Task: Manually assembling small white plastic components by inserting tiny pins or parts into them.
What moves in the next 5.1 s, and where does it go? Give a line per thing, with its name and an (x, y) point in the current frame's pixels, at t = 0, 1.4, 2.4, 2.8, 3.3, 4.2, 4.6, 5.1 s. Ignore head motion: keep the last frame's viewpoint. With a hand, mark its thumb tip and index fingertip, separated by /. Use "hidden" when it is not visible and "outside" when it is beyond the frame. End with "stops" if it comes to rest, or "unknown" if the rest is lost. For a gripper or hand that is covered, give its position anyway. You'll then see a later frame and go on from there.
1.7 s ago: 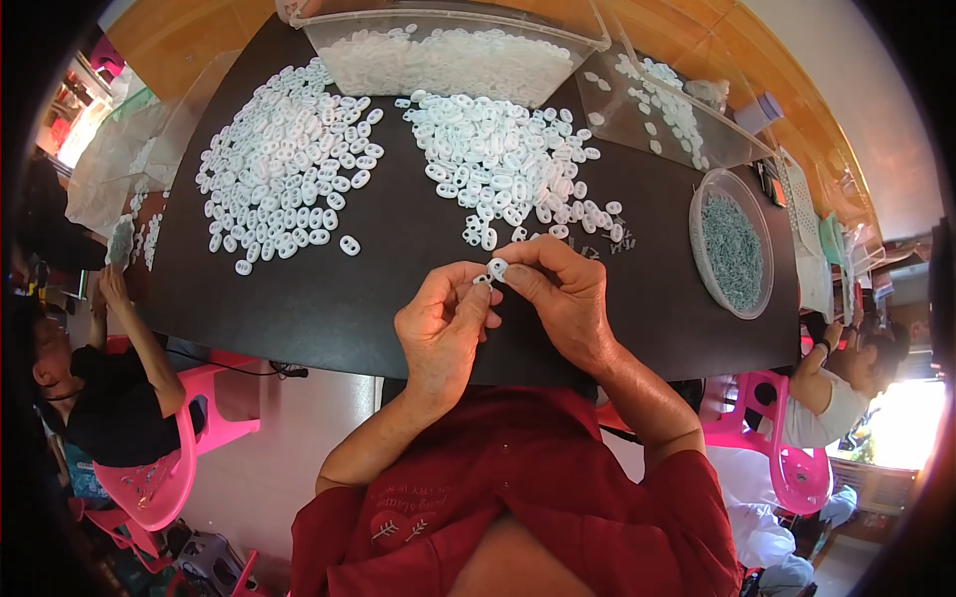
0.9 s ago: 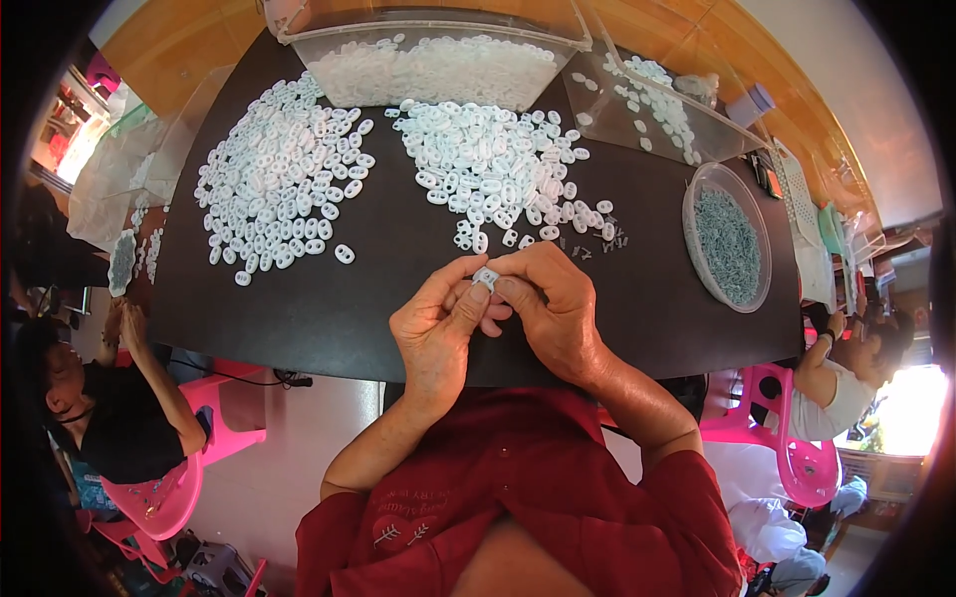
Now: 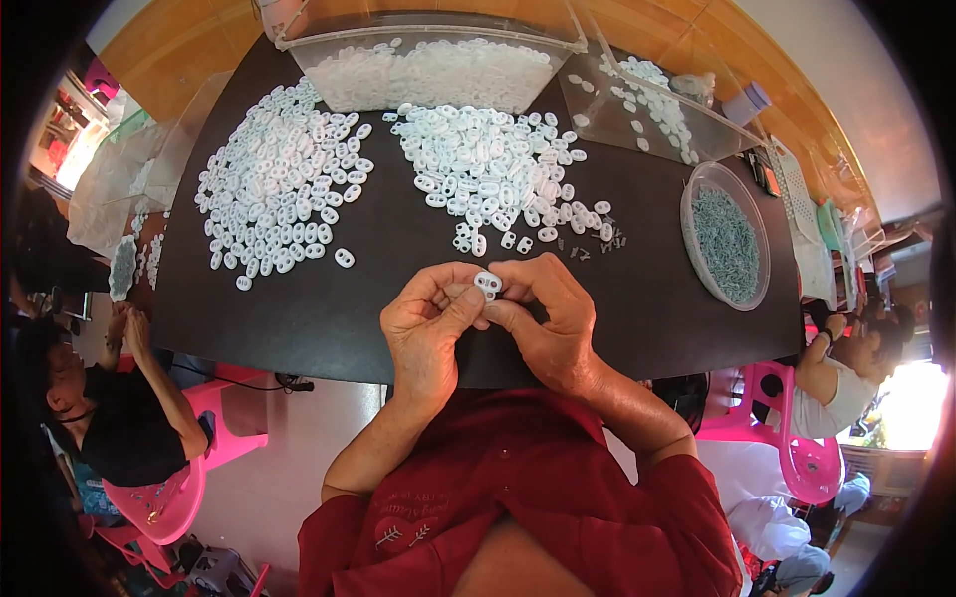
white oval plastic shell: (487, 282) (475, 297) (480, 298) (709, 55) hidden hidden hidden hidden
small white plastic insert: hidden (482, 274) (482, 274) (482, 274) (485, 279) (490, 289) stops
left hand: (478, 288)/(478, 268) (457, 307)/(464, 283) (458, 300)/(465, 279) (458, 273)/(460, 257) (477, 285)/(477, 279) (495, 295)/(490, 287) stops
right hand: (494, 307)/(496, 274) (471, 311)/(485, 281) (485, 298)/(488, 286) (715, 59)/(714, 49) (633, 161)/(628, 150) (564, 245)/(566, 245) (568, 249)/(564, 241) (560, 252)/(560, 243)

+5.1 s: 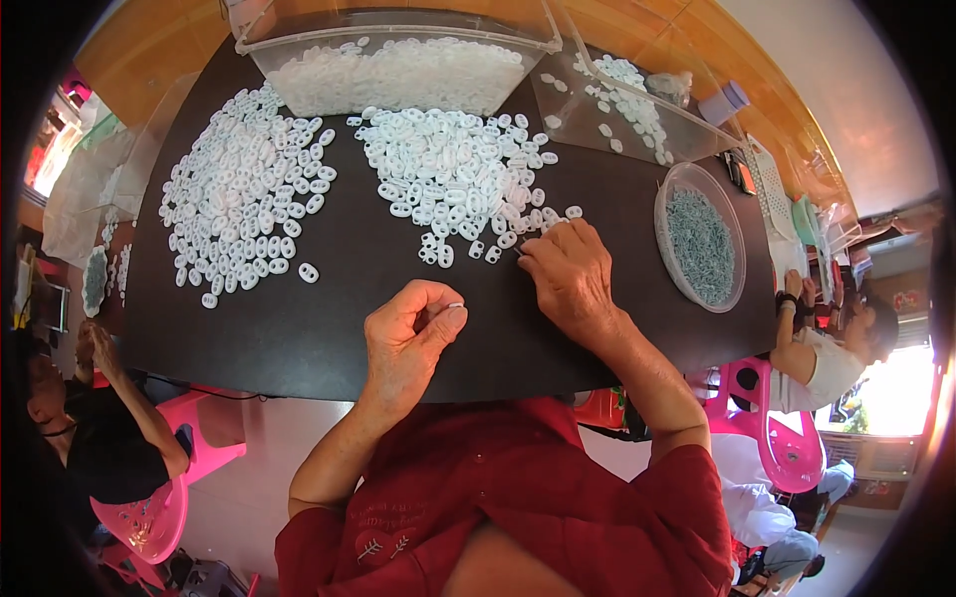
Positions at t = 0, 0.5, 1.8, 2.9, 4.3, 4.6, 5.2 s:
small white plastic insert: (456, 306) (447, 300) (448, 306) (412, 290) (428, 301) stops
white oval plastic shell: (445, 255) (445, 255) (445, 255) hidden (446, 283) (443, 286) (438, 292)
tiny metal spring: (518, 251) (506, 265) (456, 304) (425, 288) (439, 295) (437, 296) hidden
left hand: (464, 310)/(458, 305) (452, 298)/(451, 298) (452, 309)/(454, 302) (411, 292)/(415, 281) (430, 307)/(427, 277) stops
right hand: (531, 259)/(532, 250) (523, 266)/(523, 265) (465, 306)/(466, 292) (460, 258)/(464, 249) (456, 276)/(448, 270) (453, 280)/(446, 274) (461, 289)/(445, 283)

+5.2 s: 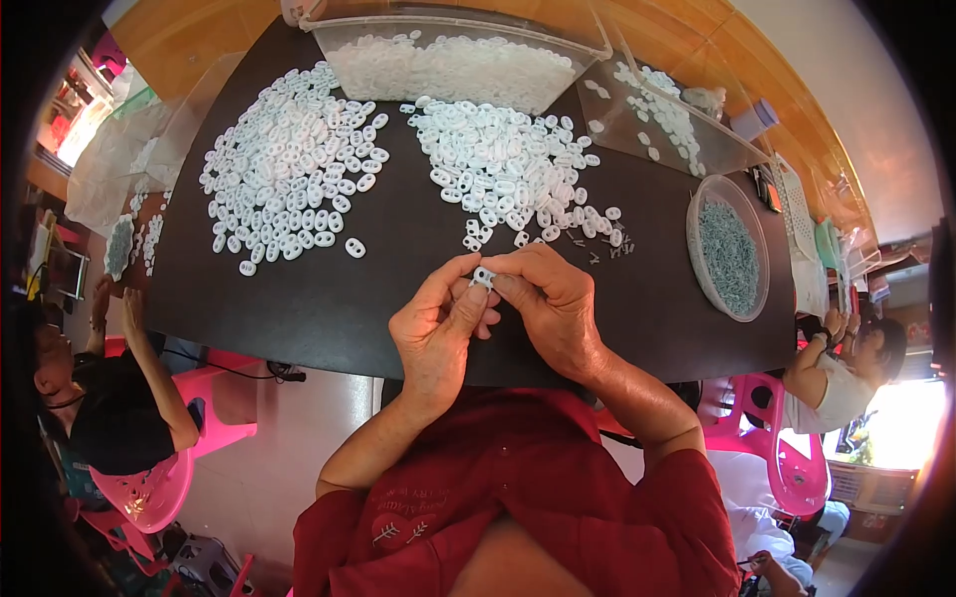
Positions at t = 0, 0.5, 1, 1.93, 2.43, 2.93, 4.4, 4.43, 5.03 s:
small white plastic insert: (480, 284) (504, 291) (525, 303) (535, 320) (544, 321) (535, 320) (478, 347) (478, 348) (490, 350)
white oval plastic shell: (484, 276) (503, 278) (522, 294) (532, 309) (540, 309) (533, 309) (476, 336) (475, 337) (487, 340)
left hand: (479, 290)/(478, 257) (493, 283)/(497, 262) (507, 292)/(513, 278) (526, 323)/(528, 292) (535, 324)/(533, 291) (527, 322)/(527, 289) (463, 354)/(465, 316) (463, 355)/(464, 317) (468, 350)/(474, 320)
right hand: (506, 275)/(491, 268) (513, 299)/(514, 272) (527, 306)/(538, 279) (533, 324)/(548, 294) (538, 327)/(553, 293) (531, 324)/(548, 296) (475, 348)/(486, 315) (475, 347)/(486, 316) (483, 353)/(496, 320)

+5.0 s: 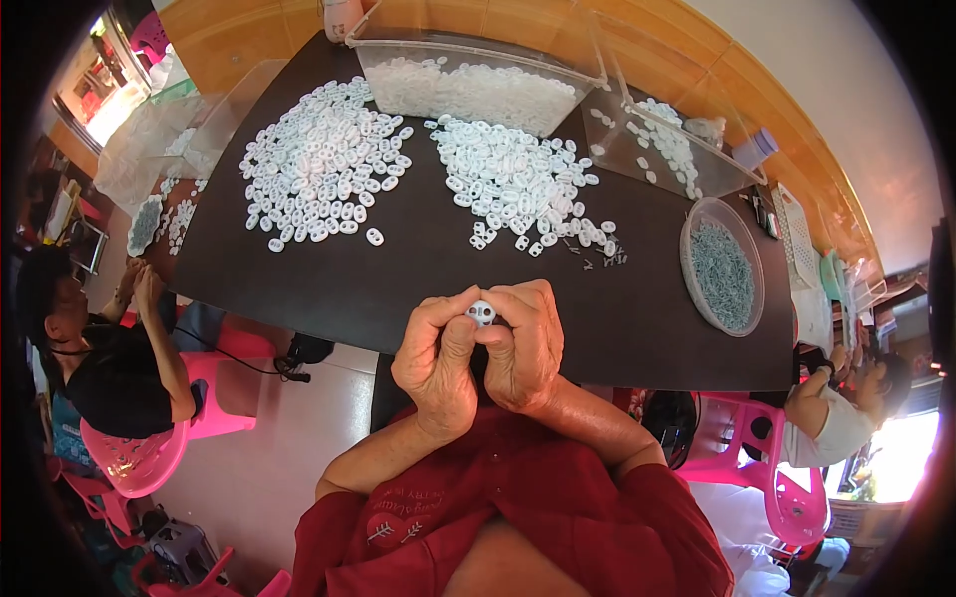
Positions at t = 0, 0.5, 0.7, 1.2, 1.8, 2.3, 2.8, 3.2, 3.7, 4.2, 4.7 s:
white oval plastic shell: (481, 312) (490, 310) (492, 313) (642, 185) hidden hidden hidden hidden hidden hidden hidden
small white plastic insert: (535, 249) (535, 249) (535, 249) (535, 249) (535, 249) (529, 258) (522, 268) (516, 276) (500, 286) (493, 289) (489, 287)
tiny metal spring: hidden hidden hidden hidden hidden hidden hidden (540, 267) (520, 275) (499, 283) (493, 291)
left hand: (463, 320)/(471, 296) (477, 320)/(478, 294) (482, 319)/(484, 297) (476, 295)/(474, 265) (497, 271)/(504, 253) (529, 271)/(527, 261) (525, 268)/(521, 267) (509, 276)/(505, 285) (490, 274)/(495, 281) (488, 290)/(492, 281) (479, 284)/(483, 278)
right hand: (477, 323)/(490, 294) (488, 315)/(498, 295) (493, 313)/(502, 294) (645, 196)/(646, 193) (655, 156)/(653, 146) (572, 249)/(580, 253) (571, 245)/(577, 251) (544, 275)/(546, 263) (511, 292)/(509, 284) (515, 285)/(507, 274) (506, 295)/(498, 281)

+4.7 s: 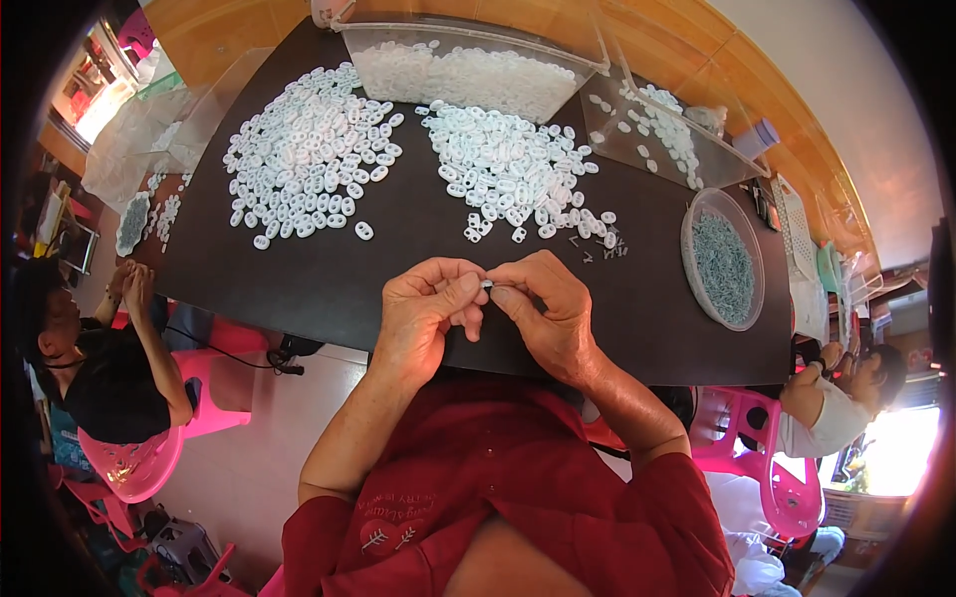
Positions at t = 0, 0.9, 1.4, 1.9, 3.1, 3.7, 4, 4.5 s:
small white plastic insert: (485, 284) (470, 286) (469, 291) (470, 288) (454, 277) stops
tiny metal spring: (490, 287) (481, 287) (480, 292) hidden (470, 280) (472, 279) (469, 278) (468, 272)
left hand: (475, 280)/(478, 273) (471, 288)/(476, 275) (473, 295)/(475, 289) (475, 291)/(476, 285) (459, 280)/(463, 274) stops
right hand: (503, 290)/(495, 276) (491, 294)/(490, 273) (486, 300)/(486, 278) (486, 288)/(486, 273) (542, 239)/(542, 229) (521, 221)/(527, 222) (523, 225)/(520, 220) (492, 267)/(476, 263)

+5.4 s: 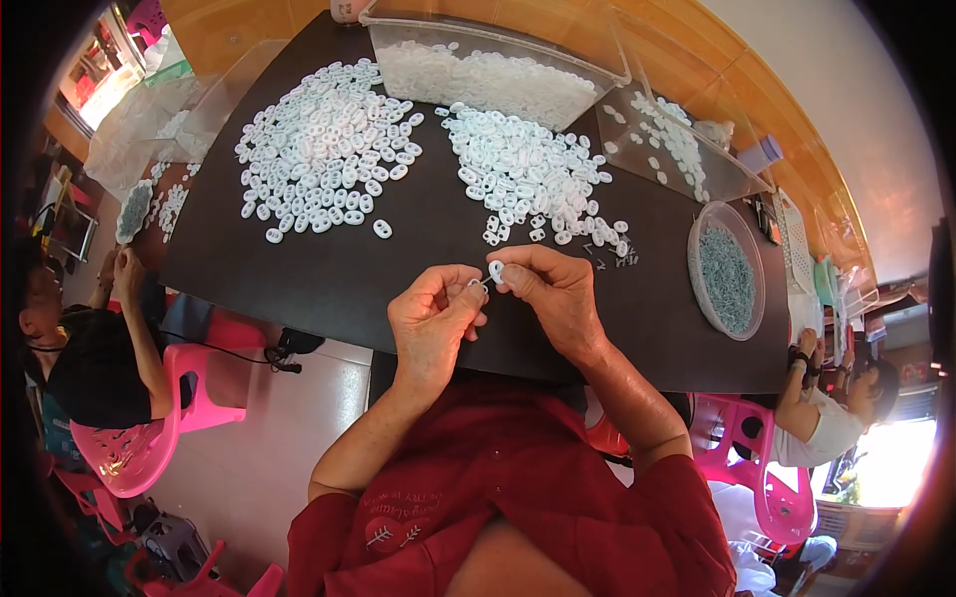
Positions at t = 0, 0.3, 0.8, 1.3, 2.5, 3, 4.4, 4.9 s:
small white plastic insert: (476, 285) (475, 287) (481, 289) (484, 290) (486, 287) (482, 290) (483, 306) (477, 315)
white oval plastic shell: (496, 272) (492, 275) (487, 281) (487, 282) (483, 277) (481, 279) (481, 294) (474, 305)
left hand: (478, 285)/(480, 276) (478, 288)/(480, 278) (485, 291)/(478, 265) (488, 296)/(484, 261) (476, 286)/(479, 261) (472, 293)/(477, 263) (467, 305)/(470, 275) (461, 316)/(468, 290)
right hand: (507, 271)/(492, 259) (503, 276)/(492, 262) (504, 280)/(494, 272) (504, 284)/(495, 272) (493, 296)/(492, 266) (493, 296)/(488, 266) (482, 313)/(492, 279) (477, 314)/(484, 290)

